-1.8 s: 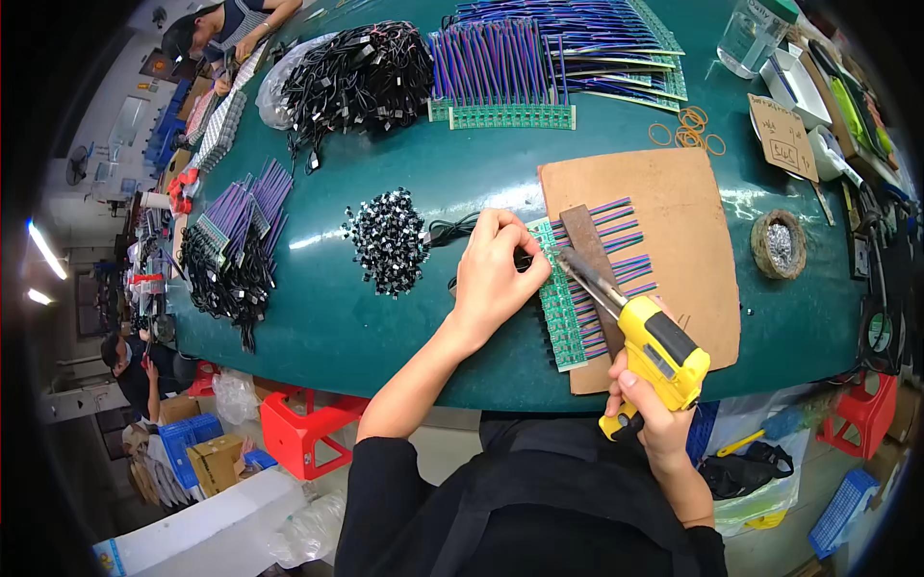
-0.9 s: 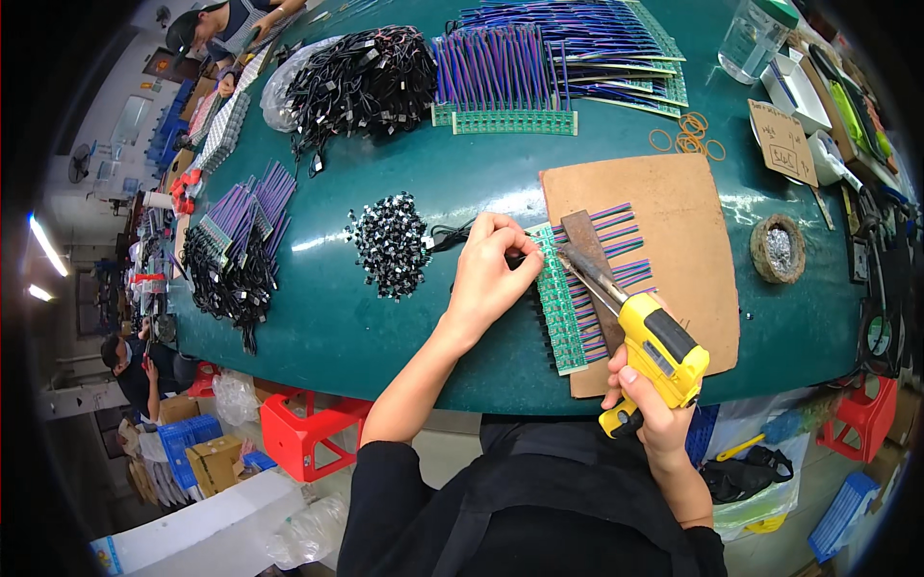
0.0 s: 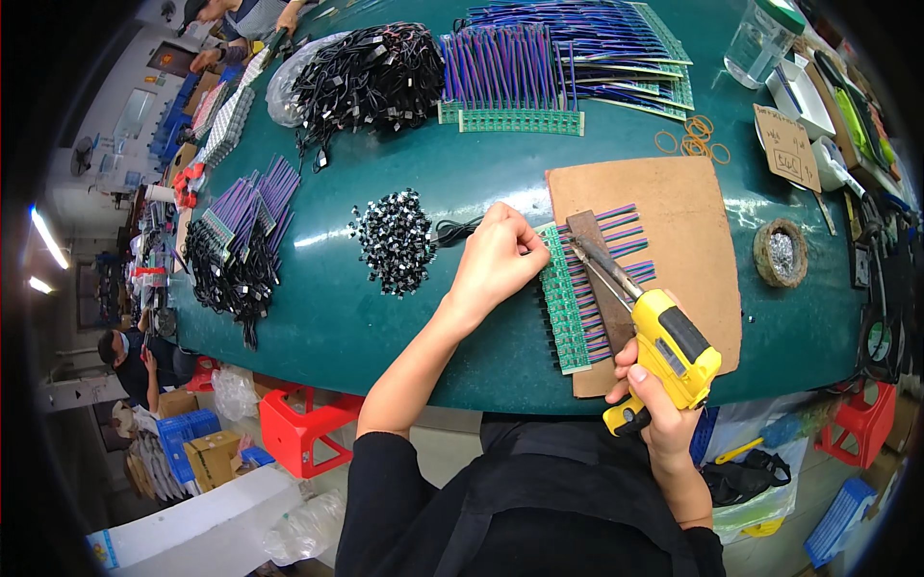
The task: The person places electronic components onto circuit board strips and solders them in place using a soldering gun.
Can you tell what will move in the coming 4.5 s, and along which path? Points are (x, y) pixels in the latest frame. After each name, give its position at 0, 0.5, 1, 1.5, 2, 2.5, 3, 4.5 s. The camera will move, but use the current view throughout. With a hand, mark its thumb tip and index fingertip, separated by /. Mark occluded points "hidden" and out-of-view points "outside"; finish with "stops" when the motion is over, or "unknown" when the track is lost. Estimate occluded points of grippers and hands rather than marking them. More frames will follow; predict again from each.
yellow soldering gun: (663, 333) (671, 326) (668, 324) (675, 325) (671, 336) (650, 337) (644, 339) (665, 347)
coiled black USB cable: (524, 251) (514, 272) (490, 273) stops
coiled black USB cable: hidden (297, 161) (314, 150) (448, 245) (569, 371) (567, 380) (569, 390) (529, 277)
left hand: (540, 252)/(529, 252) (523, 242)/(521, 239) (342, 159)/(328, 155) (455, 258)/(468, 234) (555, 382)/(577, 345) (597, 378)/(598, 370) (596, 377)/(592, 368) (543, 264)/(535, 263)
right hand: (633, 371)/(644, 317) (649, 358)/(663, 303) (644, 357)/(656, 305) (639, 358)/(661, 301) (627, 376)/(670, 294) (611, 377)/(662, 303) (602, 386)/(649, 302) (640, 384)/(648, 334)

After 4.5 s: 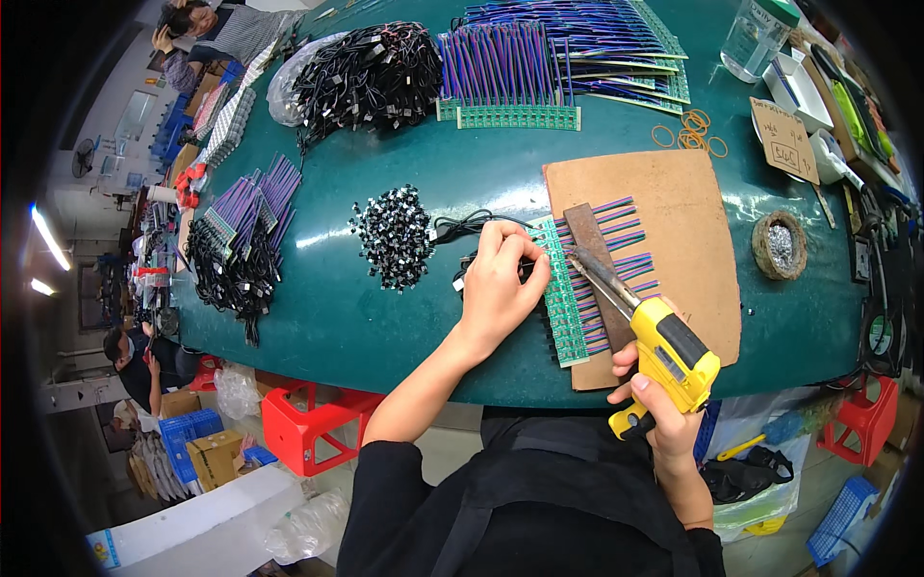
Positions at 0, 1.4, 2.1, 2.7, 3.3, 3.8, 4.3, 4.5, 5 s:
coiled black USB cable: (525, 268) (510, 274) (505, 269) (505, 254) (504, 253) (502, 250) (531, 266) (526, 265) (505, 252)
right hand: (638, 376)/(646, 326) (630, 373)/(649, 315) (628, 375)/(650, 309) (623, 373)/(644, 311) (626, 375)/(650, 308) (624, 375)/(648, 308) (640, 376)/(668, 306) (643, 376)/(670, 309) (631, 376)/(657, 309)

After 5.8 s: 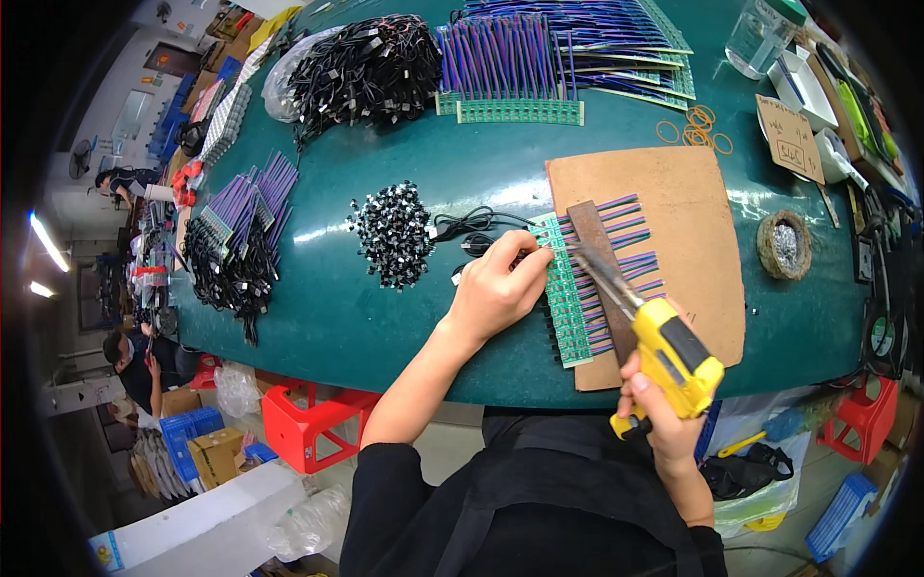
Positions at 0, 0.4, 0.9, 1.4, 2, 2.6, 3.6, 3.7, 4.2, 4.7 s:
yellow soldering gun: (666, 342) (758, 324) (801, 330) (754, 322) (728, 306) (704, 332) (653, 350) (676, 345) (666, 354) (666, 355)
coiled black USB cable: (517, 260) (516, 259) (496, 268) (474, 278) stops
coiled black USB cable: hidden hidden hidden (335, 84) (474, 180) (600, 343) (557, 364) (533, 312) (532, 288) (533, 287)
left hand: (536, 264)/(546, 253) (538, 263)/(546, 253) (537, 248)/(539, 239) (360, 86)/(346, 75) (466, 153)/(453, 150) (612, 341)/(608, 363) (587, 362)/(586, 357) (561, 305)/(558, 302) (547, 273)/(540, 271) (548, 274)/(539, 272)
right hand: (641, 379)/(668, 313) (756, 351)/(791, 302) (770, 350)/(806, 303) (727, 355)/(746, 302) (701, 341)/(721, 291) (658, 362)/(712, 288) (623, 379)/(673, 309) (639, 384)/(677, 309) (641, 390)/(655, 333) (641, 392)/(651, 338)

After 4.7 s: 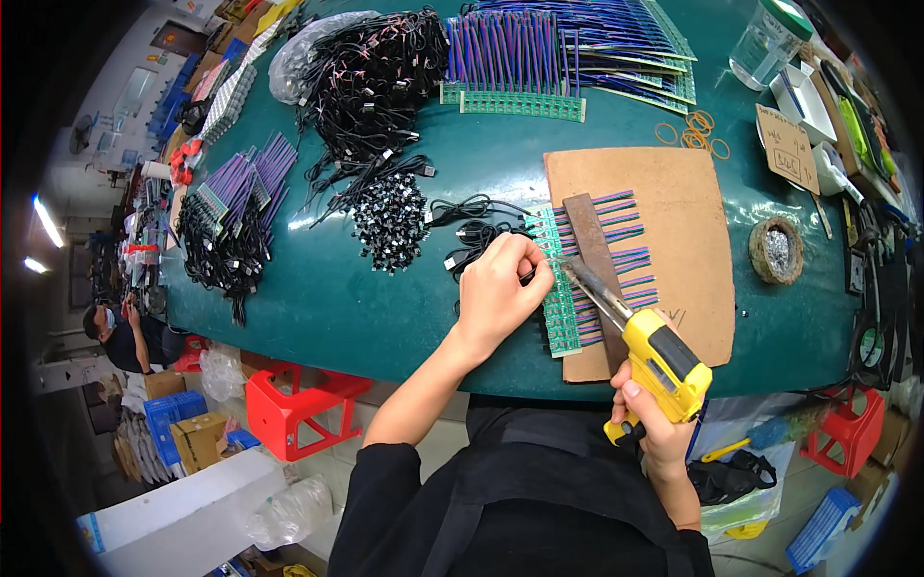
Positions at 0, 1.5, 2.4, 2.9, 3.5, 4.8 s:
yellow soldering gun: (655, 349) (674, 338) (688, 324) (723, 323) (687, 338) (682, 352)
coiled black USB cable: (525, 276) (465, 302) (479, 299) stops
coiled black USB cable: hidden hidden (420, 134) (598, 323) (602, 340) (518, 272)
left hand: (541, 264)/(532, 262) (543, 255)/(534, 255) (428, 146)/(426, 127) (614, 330)/(589, 313) (630, 371)/(636, 351) (542, 270)/(537, 264)
right hand: (629, 385)/(641, 332) (647, 372)/(654, 328) (661, 358)/(672, 317) (683, 345)/(720, 303) (639, 361)/(704, 300) (649, 383)/(686, 312)

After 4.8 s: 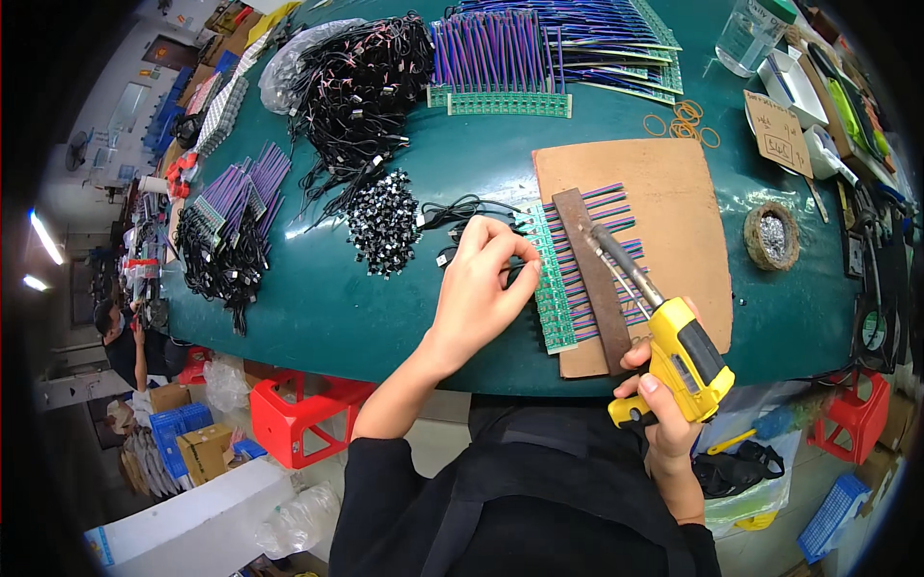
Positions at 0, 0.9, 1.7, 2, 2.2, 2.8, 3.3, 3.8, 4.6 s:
yellow soldering gun: (679, 343) (648, 346) (670, 347) (668, 351) (661, 355) (651, 357) (668, 353) (688, 338) (683, 345)
coiled black USB cable: (511, 270) (522, 268) (524, 270) (533, 271) (481, 334) (480, 334) (479, 333) (470, 319) (470, 319)
left hand: (535, 267)/(528, 261) (536, 263)/(528, 257) (540, 266)/(534, 259) (546, 263)/(543, 254) (525, 272)/(542, 259) (524, 276)/(534, 270) (521, 280)/(536, 270) (399, 196)/(392, 183) (378, 201)/(380, 182)
right hand: (645, 375)/(681, 303) (622, 384)/(642, 319) (641, 384)/(661, 319) (641, 386)/(659, 322) (635, 389)/(650, 328) (625, 389)/(645, 325) (640, 391)/(653, 331) (663, 374)/(671, 323) (653, 378)/(667, 320)

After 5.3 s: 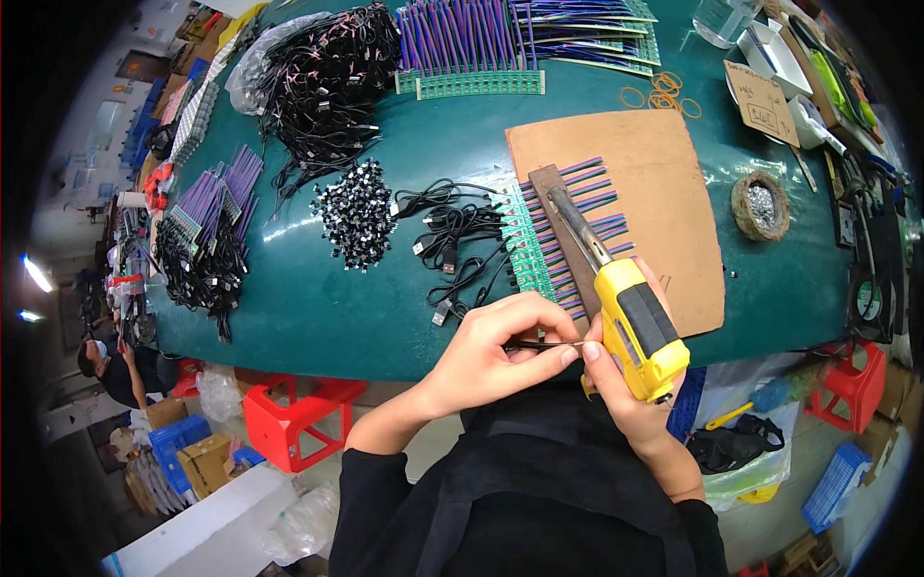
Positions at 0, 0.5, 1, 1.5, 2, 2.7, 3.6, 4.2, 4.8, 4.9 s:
yellow soldering gun: (630, 310) (620, 311) (663, 337) (645, 340) (651, 338) (649, 339) stops
coiled black USB cable: (525, 345) (514, 345) (420, 265) (415, 265) (414, 265) (416, 265) (408, 266) stops
left hand: (564, 350)/(563, 336) (562, 344)/(560, 338) (516, 254)/(512, 251) (516, 254)/(513, 249) (515, 256)/(511, 251) (519, 256)/(511, 252) (515, 260)/(520, 251) stops
right hand: (588, 350)/(632, 269) (577, 347)/(620, 269) (637, 371)/(664, 297) (619, 378)/(637, 309) (622, 377)/(641, 309) (619, 378)/(640, 307) (621, 381)/(642, 311) (616, 381)/(635, 310) stops

